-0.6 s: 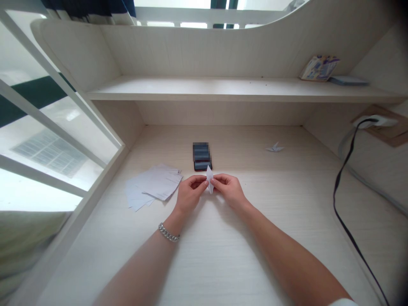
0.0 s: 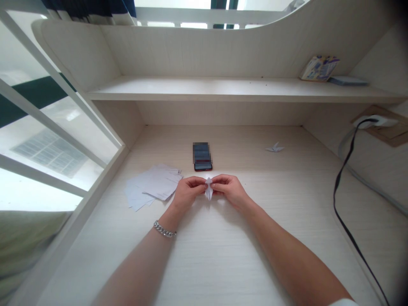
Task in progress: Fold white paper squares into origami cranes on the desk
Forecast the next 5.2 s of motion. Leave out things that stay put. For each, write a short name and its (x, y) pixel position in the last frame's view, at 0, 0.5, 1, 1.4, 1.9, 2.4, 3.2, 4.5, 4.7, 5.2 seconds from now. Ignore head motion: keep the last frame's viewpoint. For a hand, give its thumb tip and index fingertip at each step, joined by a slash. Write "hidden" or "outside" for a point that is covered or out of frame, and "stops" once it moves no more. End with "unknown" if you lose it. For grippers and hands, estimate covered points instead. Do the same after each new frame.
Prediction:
white paper origami crane: (209, 188) (209, 187) (208, 187) (209, 186) (209, 182) (210, 182) (209, 184) (205, 177) stops

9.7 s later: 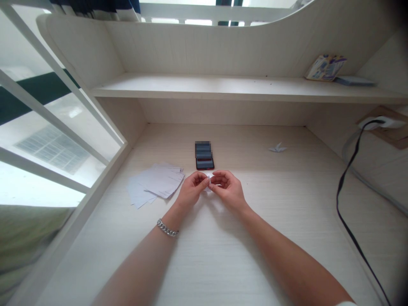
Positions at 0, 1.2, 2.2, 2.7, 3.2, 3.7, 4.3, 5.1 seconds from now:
right hand: (210, 185)/(214, 175) (209, 186)/(212, 183) (207, 190)/(210, 181) (207, 190)/(210, 181) (210, 184)/(211, 180) (211, 185)/(212, 182) stops

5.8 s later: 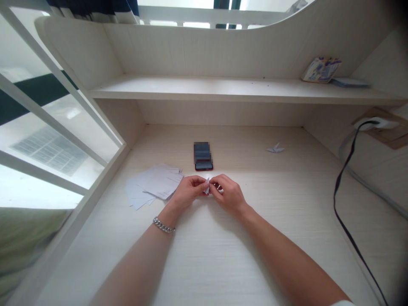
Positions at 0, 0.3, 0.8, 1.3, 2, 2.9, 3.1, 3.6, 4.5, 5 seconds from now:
left hand: (210, 185)/(210, 186) (209, 185)/(210, 186) (209, 185)/(209, 187) (208, 182)/(207, 184) (209, 183)/(207, 182) (208, 181)/(206, 185) (207, 181)/(207, 181) (209, 182)/(210, 180) (208, 181)/(205, 178) (209, 182)/(209, 184)

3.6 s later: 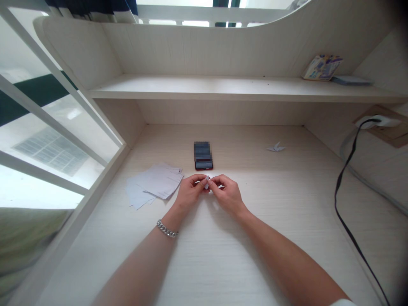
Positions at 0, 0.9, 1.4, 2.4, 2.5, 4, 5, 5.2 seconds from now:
left hand: (209, 182)/(210, 180) (208, 180)/(205, 177) (209, 181)/(209, 184) (207, 180)/(203, 174) (206, 179)/(203, 174) (209, 181)/(208, 187) stops
right hand: (211, 182)/(209, 185) (214, 178)/(211, 182) (213, 180)/(211, 185) (217, 177)/(214, 180) (217, 176)/(214, 180) (211, 182)/(213, 190) (216, 179)/(216, 184) (216, 179)/(215, 184)

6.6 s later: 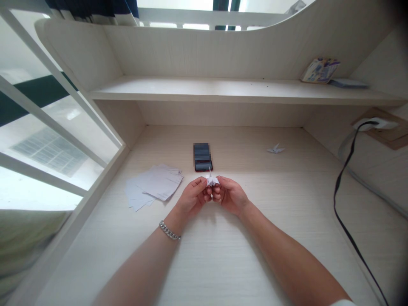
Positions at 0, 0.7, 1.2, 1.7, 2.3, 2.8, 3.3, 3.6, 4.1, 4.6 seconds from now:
white paper origami crane: (212, 181) (210, 178) (214, 179) (218, 177) (216, 178) (213, 178) (209, 172) (212, 173) (217, 174) (280, 156)
left hand: (207, 180)/(208, 189) (207, 180)/(205, 186) (207, 179)/(207, 186) (202, 177)/(201, 187) (202, 176)/(201, 183) (205, 177)/(203, 183) (201, 174)/(201, 181) (205, 177)/(204, 182) (211, 181)/(209, 183) (216, 185)/(214, 186)
right hand: (218, 178)/(218, 187) (233, 168)/(232, 184) (221, 174)/(222, 184) (224, 172)/(227, 182) (223, 172)/(224, 181) (222, 172)/(223, 181) (217, 179)/(221, 176) (215, 180)/(215, 176) (223, 176)/(222, 176) (283, 159)/(281, 160)

